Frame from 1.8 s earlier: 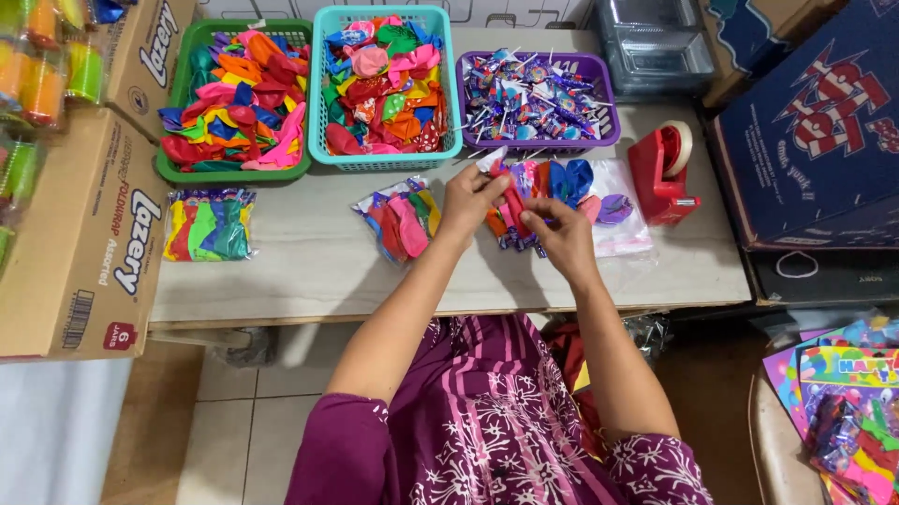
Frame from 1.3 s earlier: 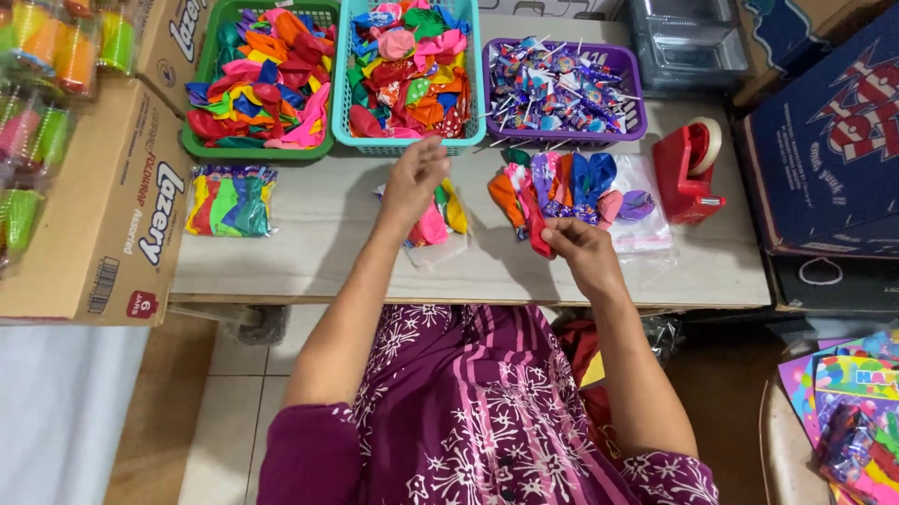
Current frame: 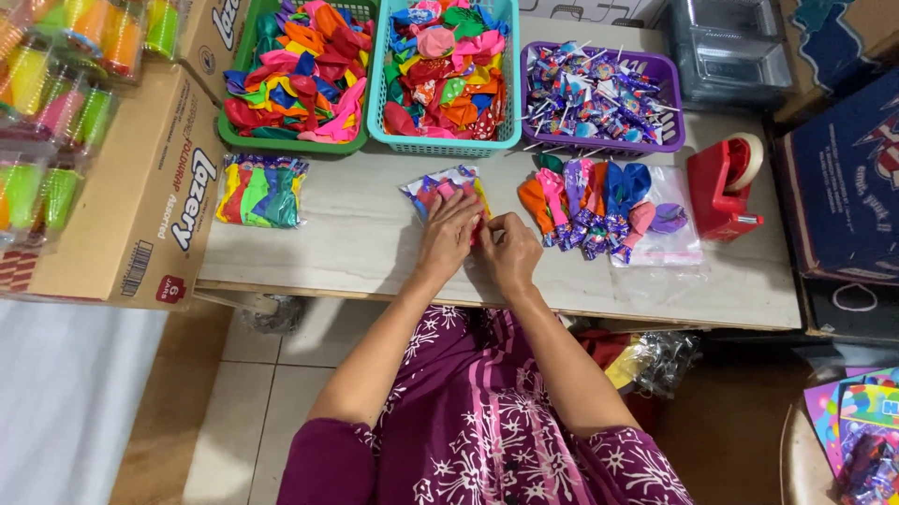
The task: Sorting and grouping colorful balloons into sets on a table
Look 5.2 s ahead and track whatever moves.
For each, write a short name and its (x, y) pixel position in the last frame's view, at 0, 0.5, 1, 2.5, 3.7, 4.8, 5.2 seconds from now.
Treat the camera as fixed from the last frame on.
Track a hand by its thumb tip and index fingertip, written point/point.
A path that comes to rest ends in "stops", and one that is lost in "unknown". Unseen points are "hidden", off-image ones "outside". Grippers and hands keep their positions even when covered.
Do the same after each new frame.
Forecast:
clear plastic bag of balloons: (447, 199) (444, 195) (446, 196) (457, 198) (471, 204) (463, 206) (463, 206)
red balloon with lollipop: (478, 229) (477, 220) (471, 220) (470, 193) (481, 203) stops
purple balloon with lollipop: (573, 187) (573, 187) (573, 187) (573, 187) (573, 187) (523, 181) (516, 209)
left hand: (479, 217)/(484, 205) (477, 216)/(483, 204) (471, 218)/(483, 205) (462, 238)/(466, 206) (478, 231)/(486, 190) (520, 215)/(517, 205) (436, 202)/(436, 185)
right hand: (486, 226)/(493, 227) (477, 219)/(489, 215) (481, 219)/(492, 216) (473, 232)/(467, 200) (526, 220)/(522, 197) (539, 224)/(549, 202) (536, 239)/(538, 227)

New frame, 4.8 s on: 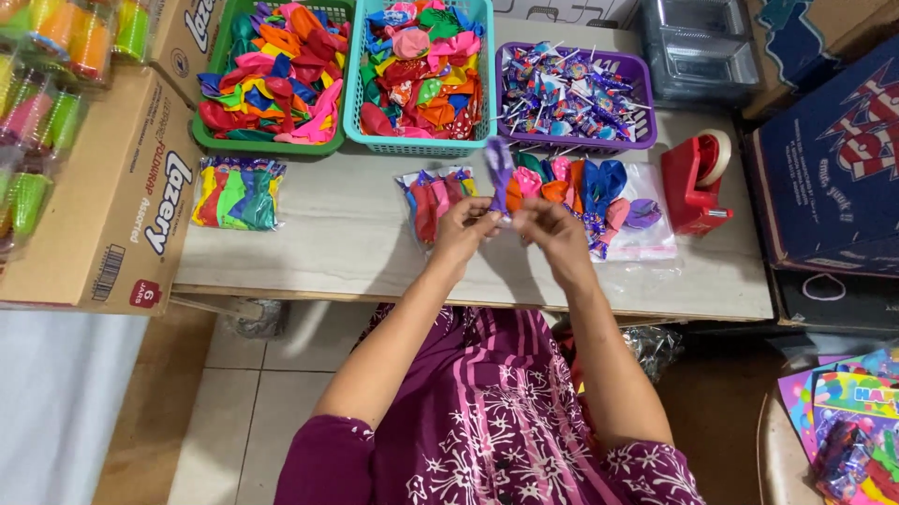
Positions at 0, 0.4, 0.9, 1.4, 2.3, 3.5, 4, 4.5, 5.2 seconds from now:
purple balloon with lollipop: (500, 180) (494, 207) (471, 257) (467, 254) (442, 219) (439, 208) stops
left hand: (498, 213)/(495, 203) (414, 201)/(414, 184) (434, 233)/(439, 223) (437, 226)/(439, 224) (444, 227)/(446, 225) (417, 219)/(427, 201) (423, 226)/(422, 203) (437, 240)/(432, 228) (414, 223)/(425, 208)
right hand: (515, 221)/(526, 200) (513, 236)/(515, 224) (508, 279)/(504, 274) (487, 275)/(486, 271) (449, 228)/(449, 225) (456, 230)/(459, 225) (463, 245)/(454, 238) (448, 241)/(454, 231) (444, 241)/(434, 231)

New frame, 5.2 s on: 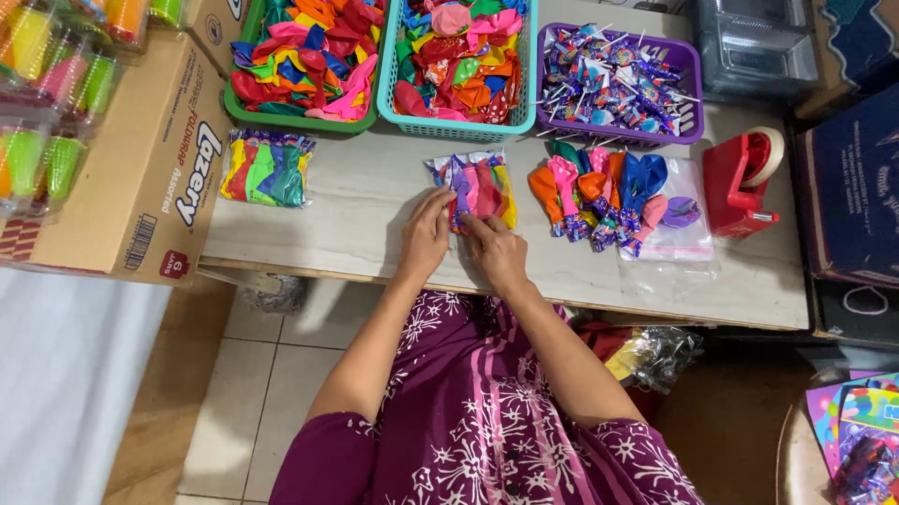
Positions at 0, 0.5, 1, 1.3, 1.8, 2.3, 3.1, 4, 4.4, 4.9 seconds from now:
purple balloon with lollipop: (462, 195) (469, 184) (472, 168) (471, 174) (468, 185) stops
pink polka-dot balloon with lollipop: (565, 182) (565, 182) (565, 182) (565, 182) (565, 181) (530, 210) (490, 223) (478, 190) (473, 176) (472, 172)
left hand: (442, 209)/(455, 194) (476, 213)/(484, 187) (471, 200)/(479, 175) (486, 185)/(502, 158) (445, 183)/(456, 161) (456, 212)/(465, 184) (470, 187)/(463, 163) (471, 189)/(472, 185) (471, 190)/(470, 186) (466, 201)/(467, 171)
right hand: (471, 229)/(461, 218) (482, 239)/(479, 214) (477, 229)/(474, 201) (564, 221)/(559, 214) (567, 220)/(579, 206) (542, 247)/(548, 235) (505, 259)/(507, 249) (486, 216)/(490, 210) (482, 203)/(489, 198) (481, 201)/(500, 191)

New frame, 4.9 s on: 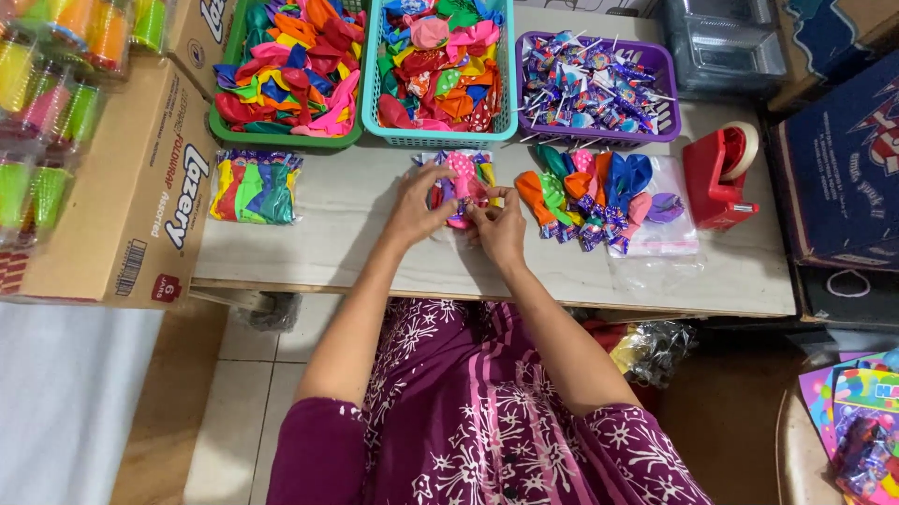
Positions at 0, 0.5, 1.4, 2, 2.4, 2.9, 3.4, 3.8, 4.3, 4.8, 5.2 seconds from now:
blue balloon with lollipop: (618, 180) (618, 180) (618, 180) (618, 180) (618, 180) (622, 179) (617, 177) (533, 224) (500, 235) (492, 199) (480, 177)
left hand: (456, 208)/(456, 180) (479, 210)/(478, 184) (498, 218)/(500, 184) (480, 180)/(487, 147) (534, 194)/(548, 176) (567, 212)/(579, 201) (536, 203)/(548, 187) (474, 206)/(483, 175) (480, 199)/(484, 194) stops
right hand: (471, 208)/(489, 197) (492, 226)/(507, 197) (513, 231)/(519, 202) (635, 205)/(632, 193) (650, 217)/(646, 205) (606, 221)/(622, 202) (623, 213)/(635, 201) (554, 252)/(557, 236) (517, 259)/(521, 248) (495, 222)/(505, 220) (493, 211)/(500, 208)

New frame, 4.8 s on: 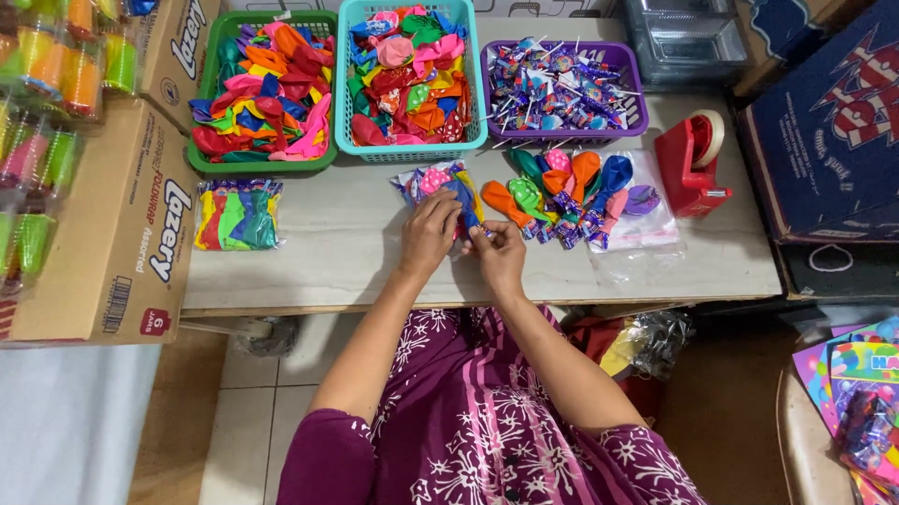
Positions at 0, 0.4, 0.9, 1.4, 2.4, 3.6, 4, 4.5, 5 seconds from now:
blue balloon with lollipop: (468, 206) (455, 186) (455, 180) stops
orange balloon with lollipop: (584, 171) (584, 171) (584, 171) (584, 171) (587, 178) (513, 225) (486, 251) (476, 233) (479, 220)
left hand: (458, 209)/(460, 207) (459, 210)/(460, 208) (460, 214)/(460, 208) (509, 212)/(514, 191) (551, 198)/(560, 186) (467, 235)/(471, 200) (471, 214)/(468, 206) (463, 198)/(472, 194) (464, 201)/(474, 191)
right hand: (475, 229)/(485, 226) (472, 218)/(480, 214) (471, 215)/(478, 215) (566, 208)/(567, 207) (589, 215)/(595, 207) (538, 264)/(537, 255) (525, 274)/(519, 268) (500, 268)/(498, 262) (495, 246)/(497, 242)

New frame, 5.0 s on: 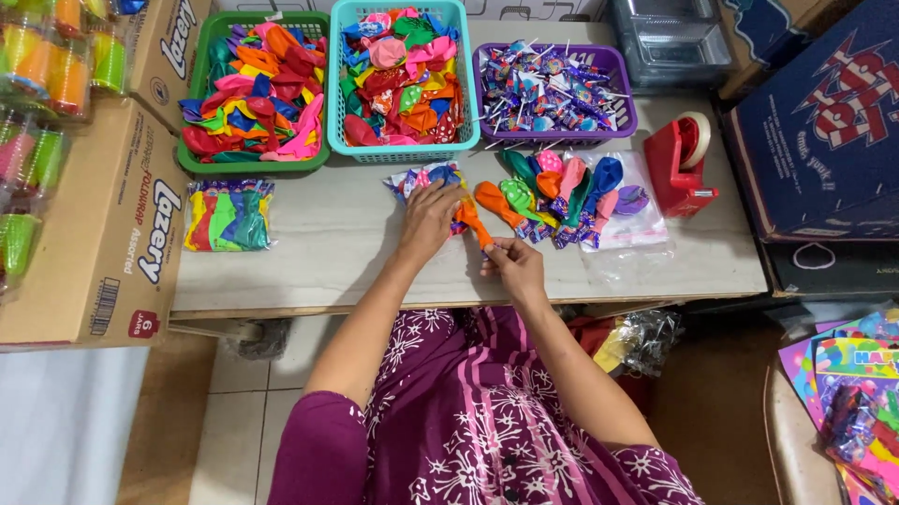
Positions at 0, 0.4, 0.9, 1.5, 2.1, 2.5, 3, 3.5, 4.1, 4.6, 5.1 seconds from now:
orange balloon with lollipop: (472, 222) (468, 210) (456, 179) stops
left hand: (457, 203)/(466, 193) (460, 209)/(469, 198) (458, 214)/(471, 203) (457, 211)/(467, 192) (459, 217)/(465, 204) (454, 217)/(460, 205) (435, 239)/(429, 206) (431, 234)/(428, 212) (431, 231)/(425, 197) (435, 233)/(425, 199) (439, 227)/(427, 188)
right hand: (488, 247)/(490, 244) (476, 228)/(477, 223) (471, 205)/(479, 206) (476, 205)/(481, 203) (470, 209)/(478, 207) (474, 223)/(484, 202) (474, 242)/(484, 204) (458, 225)/(470, 199) (462, 227)/(472, 196) (461, 225)/(473, 213) (472, 234)/(478, 211)

